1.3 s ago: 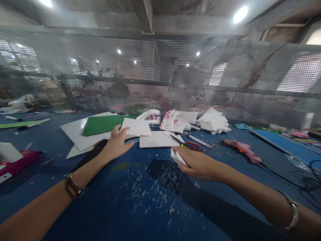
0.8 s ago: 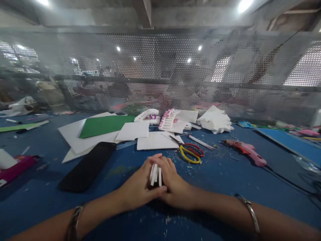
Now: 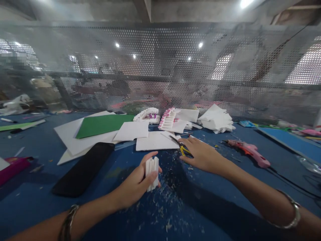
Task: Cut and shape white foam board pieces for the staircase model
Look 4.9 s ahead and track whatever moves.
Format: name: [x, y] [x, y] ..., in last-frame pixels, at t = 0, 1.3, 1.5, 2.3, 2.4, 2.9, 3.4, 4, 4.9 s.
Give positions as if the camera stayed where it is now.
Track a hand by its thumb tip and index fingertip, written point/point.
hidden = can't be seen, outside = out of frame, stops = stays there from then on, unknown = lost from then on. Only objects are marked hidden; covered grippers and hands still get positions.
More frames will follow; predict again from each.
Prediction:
stack of small white foam pieces: [152, 173] [145, 167] [148, 166] [147, 166] [147, 165] [147, 164] [146, 162] [146, 162] [147, 167]
few small white foam pieces: hidden hidden [178, 139] [183, 146] [172, 151] [159, 163] [167, 166] [160, 161] [166, 167]
scissors with yellow and red handles: [184, 149] [203, 151] stops
left hand: [160, 171]/[158, 153] [146, 156]/[151, 150] [148, 156]/[155, 151] [148, 156]/[155, 156] [148, 155]/[155, 156] [155, 157]/[155, 153] [158, 166]/[150, 152] [158, 167]/[151, 154] [154, 158]/[151, 153]
right hand: [181, 156]/[177, 143] [169, 137]/[168, 132] [183, 143]/[174, 136] [183, 152]/[170, 145] [173, 157]/[161, 145] [158, 166]/[146, 151] [165, 177]/[160, 158] [160, 176]/[153, 151] [163, 181]/[156, 158]

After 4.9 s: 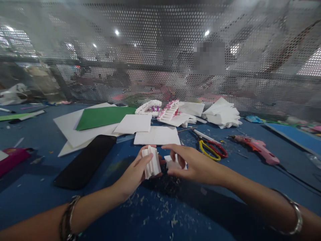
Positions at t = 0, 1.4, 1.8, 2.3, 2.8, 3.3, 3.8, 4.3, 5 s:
large white foam board sheet: [134, 124] [134, 124] [134, 124] [134, 124] [134, 124] [134, 124] [139, 124] [137, 112] [163, 166]
stack of small white foam pieces: [151, 162] [154, 167] [153, 170] [155, 173] [179, 164] [178, 179] [187, 163] [185, 157] [196, 167]
left hand: [159, 153]/[155, 147] [153, 157]/[162, 157] [159, 160]/[161, 164] [159, 157]/[165, 169] [164, 169]/[167, 163] [151, 151]/[153, 145] [134, 134]/[141, 126] [129, 112]/[130, 110] [159, 205]/[160, 194]
right hand: [168, 177]/[161, 153] [176, 167]/[166, 149] [163, 189]/[153, 155] [166, 190]/[157, 151] [181, 168]/[170, 151] [170, 188]/[162, 171] [180, 162]/[172, 151] [176, 153]/[173, 142] [187, 154]/[182, 139]

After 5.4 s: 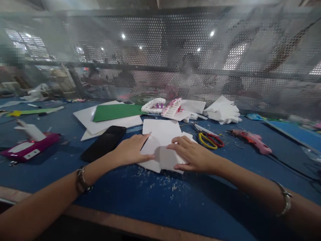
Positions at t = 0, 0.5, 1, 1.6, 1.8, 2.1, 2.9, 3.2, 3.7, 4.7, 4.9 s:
large white foam board sheet: [161, 147] [158, 146] [156, 142] [159, 134] [172, 118] [167, 136] [168, 124] [171, 126] [175, 126] [180, 129] [177, 128]
small white foam rectangle: [173, 160] [171, 156] [169, 154] [171, 140] [171, 140] [170, 140] [168, 140] [168, 144] [169, 147] [168, 150] [168, 150]
left hand: [154, 157]/[150, 135] [151, 141]/[155, 140] [145, 137]/[149, 139] [143, 126]/[151, 140] [141, 126]/[150, 129] [145, 132]/[145, 127] [165, 165]/[168, 158] [175, 147]/[176, 153] [172, 149]/[170, 150] [174, 146]/[171, 156] [171, 144]/[176, 147]
right hand: [172, 168]/[166, 149] [170, 169]/[161, 146] [177, 168]/[161, 151] [181, 148]/[170, 143] [197, 123]/[190, 121] [188, 128]/[186, 132] [180, 152]/[173, 149] [175, 157]/[169, 154] [173, 157]/[164, 142] [171, 160]/[164, 149] [172, 159]/[164, 147]

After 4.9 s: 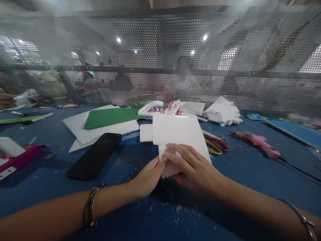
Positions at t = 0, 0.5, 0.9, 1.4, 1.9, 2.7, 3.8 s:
large white foam board sheet: [180, 136] [180, 137] [180, 137] [174, 142] [177, 142] [159, 125] [152, 107]
small white foam rectangle: [170, 161] [171, 161] [171, 160] [164, 166] [165, 166] [156, 146] [149, 130]
scissors with yellow and red handles: [215, 145] [215, 145] [215, 145] [215, 145] [215, 145] [215, 145] [212, 135]
left hand: [173, 155]/[178, 157] [168, 150]/[178, 157] [167, 151]/[175, 159] [171, 166]/[175, 159] [173, 168]/[173, 168] [169, 150]/[165, 164] [162, 127]/[163, 144]
right hand: [175, 172]/[164, 158] [176, 172]/[169, 161] [177, 171]/[169, 158] [172, 180]/[164, 168] [169, 183]/[164, 169] [198, 136]/[196, 132] [198, 133]/[197, 140]

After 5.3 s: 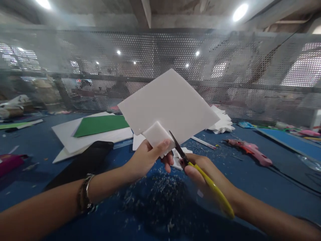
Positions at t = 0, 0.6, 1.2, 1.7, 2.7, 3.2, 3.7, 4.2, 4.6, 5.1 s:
large white foam board sheet: [169, 110] [167, 113] [166, 114] [167, 115] [169, 121] [167, 121] [169, 125] [173, 127] [173, 118] [172, 124]
small white foam rectangle: [158, 137] [158, 138] [158, 139] [160, 144] [163, 150] [162, 149] [162, 151] [164, 154] stops
left hand: [170, 139]/[172, 155] [171, 140]/[171, 155] [171, 142]/[171, 157] [174, 147]/[174, 161] [178, 154]/[175, 166] [176, 153]/[177, 165] [175, 153]/[175, 165] [177, 160]/[179, 174] [181, 157]/[177, 171] [180, 159]/[175, 175]
right hand: [182, 166]/[180, 175] [179, 164]/[188, 178] [177, 164]/[186, 176] [177, 165]/[177, 175] [174, 170]/[172, 180] [174, 167]/[173, 181] [176, 164]/[176, 180] [176, 167]/[175, 184] [177, 182]/[172, 176] [176, 172]/[168, 179]

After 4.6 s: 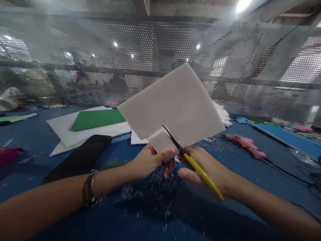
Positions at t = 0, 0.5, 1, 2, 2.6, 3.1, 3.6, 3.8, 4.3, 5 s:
large white foam board sheet: [172, 110] [170, 117] [170, 121] [170, 114] [143, 98] [178, 134] [187, 123] [186, 123] [186, 122] [188, 119]
small white foam rectangle: [162, 143] [163, 145] [163, 148] [160, 141] [140, 116] hidden hidden hidden [158, 136] [165, 133]
scissors with yellow and red handles: [189, 159] [188, 159] [188, 163] [188, 157] [193, 149] [193, 167] [201, 156] [201, 156] [204, 155] [203, 154]
left hand: [179, 149]/[175, 162] [178, 151]/[173, 167] [178, 154]/[175, 170] [174, 146]/[169, 160] [150, 122]/[145, 132] [151, 144]/[153, 149] [167, 149]/[156, 145] [170, 142]/[170, 146] [168, 138]/[166, 132] [166, 136]/[157, 133]
right hand: [174, 173]/[170, 168] [174, 163]/[166, 170] [173, 165]/[165, 166] [182, 166]/[163, 164] [181, 155]/[184, 162] [175, 148]/[171, 141] [187, 141]/[183, 132] [189, 139]/[185, 129] [192, 135]/[188, 126] [193, 133]/[193, 124]

